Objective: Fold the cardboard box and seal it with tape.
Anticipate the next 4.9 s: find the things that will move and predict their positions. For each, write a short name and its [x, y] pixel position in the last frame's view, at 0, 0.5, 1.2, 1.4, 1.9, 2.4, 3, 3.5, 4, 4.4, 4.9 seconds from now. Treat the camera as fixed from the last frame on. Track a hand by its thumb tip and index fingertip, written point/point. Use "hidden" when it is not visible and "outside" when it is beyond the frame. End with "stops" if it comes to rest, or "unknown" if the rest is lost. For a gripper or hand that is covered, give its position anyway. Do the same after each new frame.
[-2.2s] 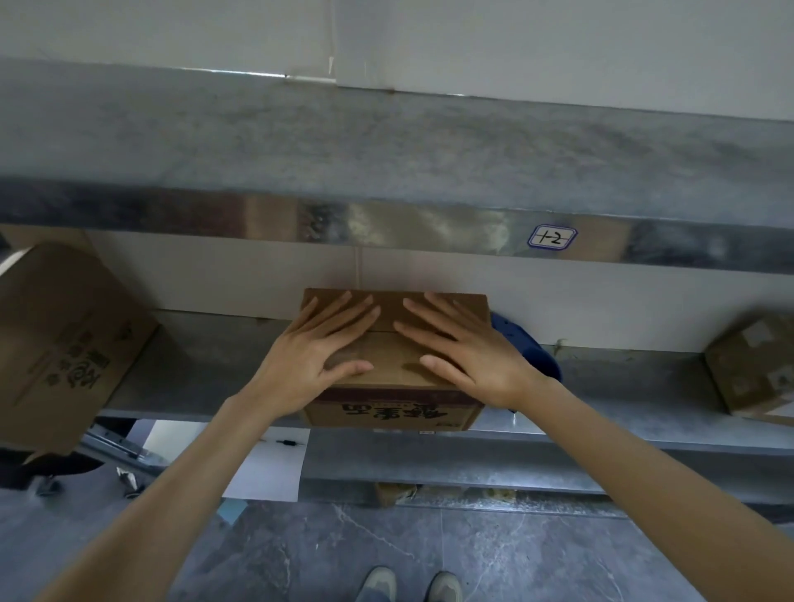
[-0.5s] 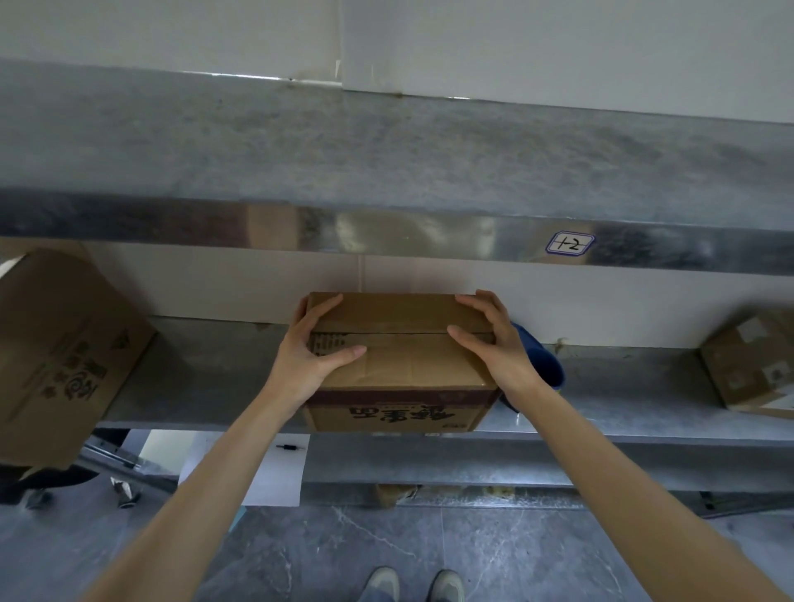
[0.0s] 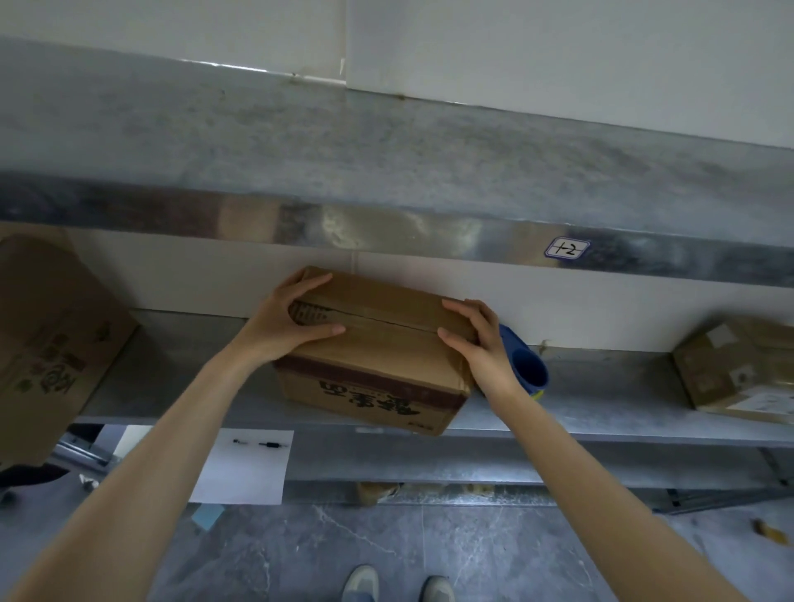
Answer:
small brown cardboard box with dark red stripe: [376, 353] [465, 406] [596, 472] [579, 480] [593, 538] stops
blue tape dispenser: [522, 364] [522, 364] [522, 364] [522, 364] [522, 364] [503, 363] [503, 362] [531, 348] [519, 387] [516, 437] [515, 444]
left hand: [344, 330]/[333, 273] [333, 346]/[268, 328] [369, 382]/[315, 348] [364, 388]/[310, 354] [348, 379]/[303, 348] [355, 390]/[296, 343] [358, 407]/[297, 356] [351, 405]/[303, 356] [401, 382]/[397, 335] [383, 407]/[425, 388] [376, 416]/[410, 392]
right hand: [439, 331]/[442, 304] [434, 335]/[443, 299] [430, 387]/[417, 350] [423, 391]/[411, 354] [480, 345]/[468, 320] [491, 374]/[488, 335] [503, 383]/[477, 339] [507, 349]/[500, 309] [501, 390]/[469, 350] [494, 430]/[454, 401] [494, 450]/[454, 407]

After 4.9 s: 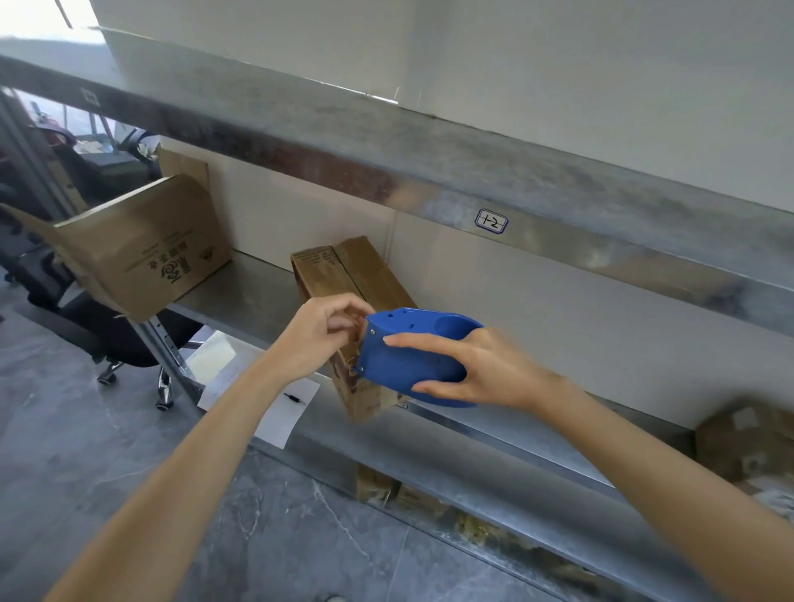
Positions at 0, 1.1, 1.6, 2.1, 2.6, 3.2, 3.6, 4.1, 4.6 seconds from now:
blue tape dispenser: [418, 355] [483, 363] [487, 353] [488, 347] [473, 342] [454, 336] [440, 332] [448, 342] [457, 346]
left hand: [346, 334]/[373, 321] [339, 372]/[347, 343] [342, 372]/[350, 344] [342, 374]/[347, 347] [341, 374]/[347, 347] [349, 372]/[350, 347] [351, 363]/[348, 357] [343, 357]/[346, 336] [350, 373]/[346, 340]
right hand: [413, 373]/[390, 325] [483, 393]/[460, 347] [491, 392]/[464, 344] [489, 392]/[463, 350] [484, 392]/[459, 346] [480, 387]/[454, 337] [477, 375]/[453, 325] [477, 381]/[454, 332] [482, 387]/[459, 336]

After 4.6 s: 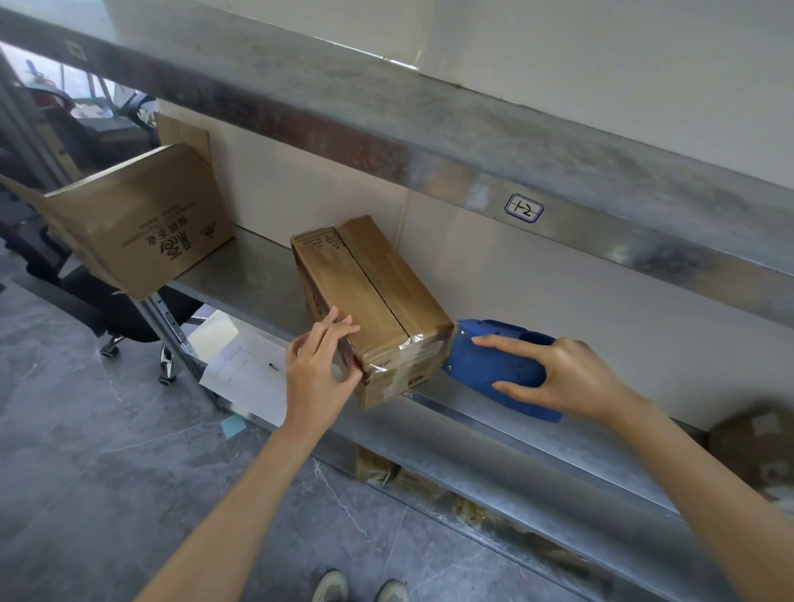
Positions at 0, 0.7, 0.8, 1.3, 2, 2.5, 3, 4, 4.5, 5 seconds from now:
small brown cardboard box with dark red stripe: [373, 312] [376, 312] [376, 312] [372, 312] [358, 308] stops
blue tape dispenser: [502, 366] [508, 366] [509, 368] [507, 372] [485, 347] [505, 343] [514, 336] [441, 331] [454, 342] [472, 345]
left hand: [357, 363]/[354, 328] [363, 364]/[356, 323] [368, 371]/[361, 323] [376, 373]/[360, 323] [348, 364]/[338, 318] stops
right hand: [497, 384]/[476, 330] [498, 380]/[478, 324] [497, 379]/[477, 324] [493, 376]/[472, 325] [476, 365]/[448, 323] [504, 362]/[477, 323] [492, 352]/[478, 306] [433, 335]/[435, 291] [447, 355]/[462, 316] [417, 348]/[429, 294]

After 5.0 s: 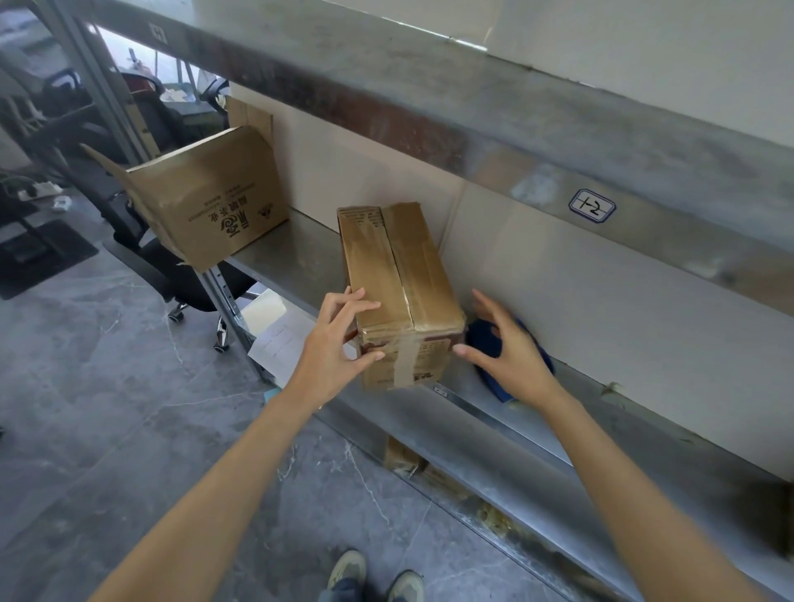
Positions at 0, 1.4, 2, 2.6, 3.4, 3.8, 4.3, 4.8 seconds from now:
left hand: [384, 352]/[378, 304] [398, 351]/[379, 306] [383, 336]/[382, 308] [365, 331]/[381, 303] [369, 326]/[378, 309] [395, 318]/[377, 295] [392, 313]/[379, 294] [392, 330]/[377, 295]
right hand: [455, 347]/[474, 292] [427, 346]/[451, 276] [441, 324]/[460, 272] [458, 316]/[461, 277] [458, 307]/[462, 275] [428, 307]/[451, 269] [410, 316]/[442, 271] [436, 330]/[448, 286]

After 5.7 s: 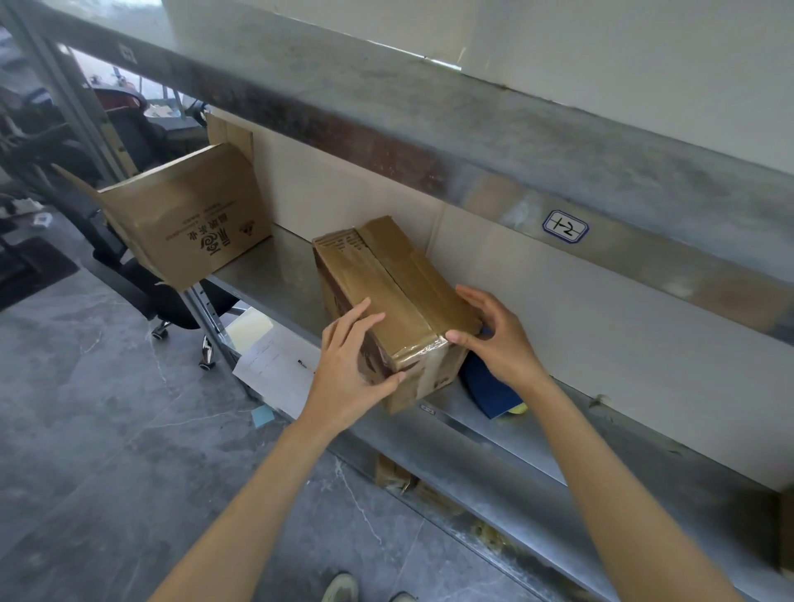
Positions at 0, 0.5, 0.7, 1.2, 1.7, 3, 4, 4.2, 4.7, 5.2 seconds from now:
small brown cardboard box with dark red stripe: [397, 312] [402, 309] [388, 303] [369, 292] [350, 287] [322, 284] [290, 281] [310, 289] [399, 324] [393, 327]
left hand: [407, 372]/[385, 313] [414, 361]/[394, 315] [378, 306]/[369, 284] [353, 261]/[350, 244] [337, 262]/[336, 246] [304, 268]/[312, 234] [288, 308]/[277, 277] [317, 319]/[297, 284] [395, 341]/[368, 308] [356, 338]/[330, 301]
right hand: [445, 334]/[454, 287] [453, 318]/[471, 286] [431, 313]/[458, 288] [418, 297]/[465, 285] [409, 295]/[460, 275] [377, 308]/[389, 278] [363, 286]/[361, 267] [358, 329]/[366, 286] [436, 349]/[432, 308] [487, 338]/[489, 312]

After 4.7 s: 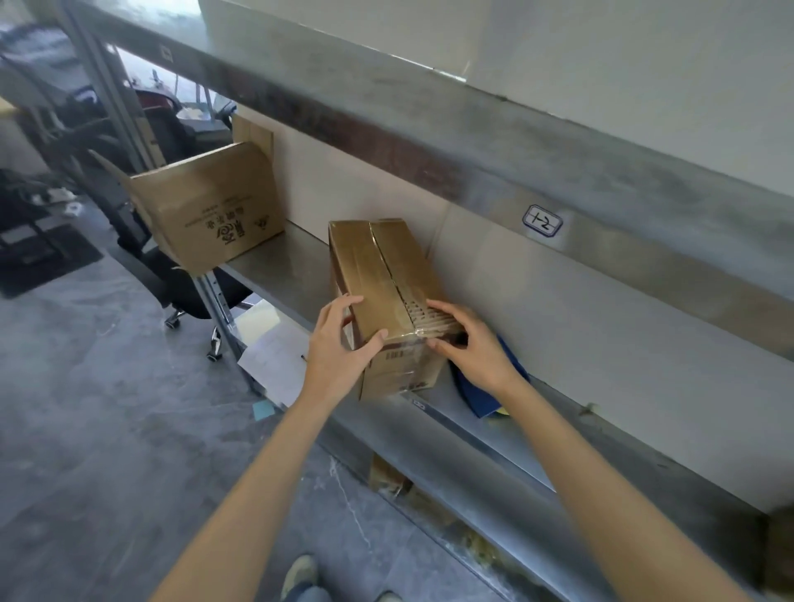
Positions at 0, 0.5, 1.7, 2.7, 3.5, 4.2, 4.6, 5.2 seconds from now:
small brown cardboard box with dark red stripe: [390, 309] [383, 310] [383, 310] [383, 310] [383, 310] [383, 310] [372, 306] [372, 302]
blue tape dispenser: [486, 384] [485, 374] [489, 371] [440, 357] [478, 375] [473, 382] [466, 380] [467, 379]
left hand: [387, 330]/[365, 298] [351, 322]/[330, 288] [321, 360]/[304, 320] [374, 318]/[407, 307] [340, 338]/[340, 337] [345, 337]/[366, 315] [352, 346]/[361, 321] [348, 331]/[358, 321]
right hand: [427, 342]/[427, 302] [477, 335]/[482, 311] [490, 386]/[481, 322] [433, 376]/[419, 322] [472, 388]/[453, 341] [464, 394]/[445, 340] [458, 392]/[439, 341] [457, 389]/[439, 342]

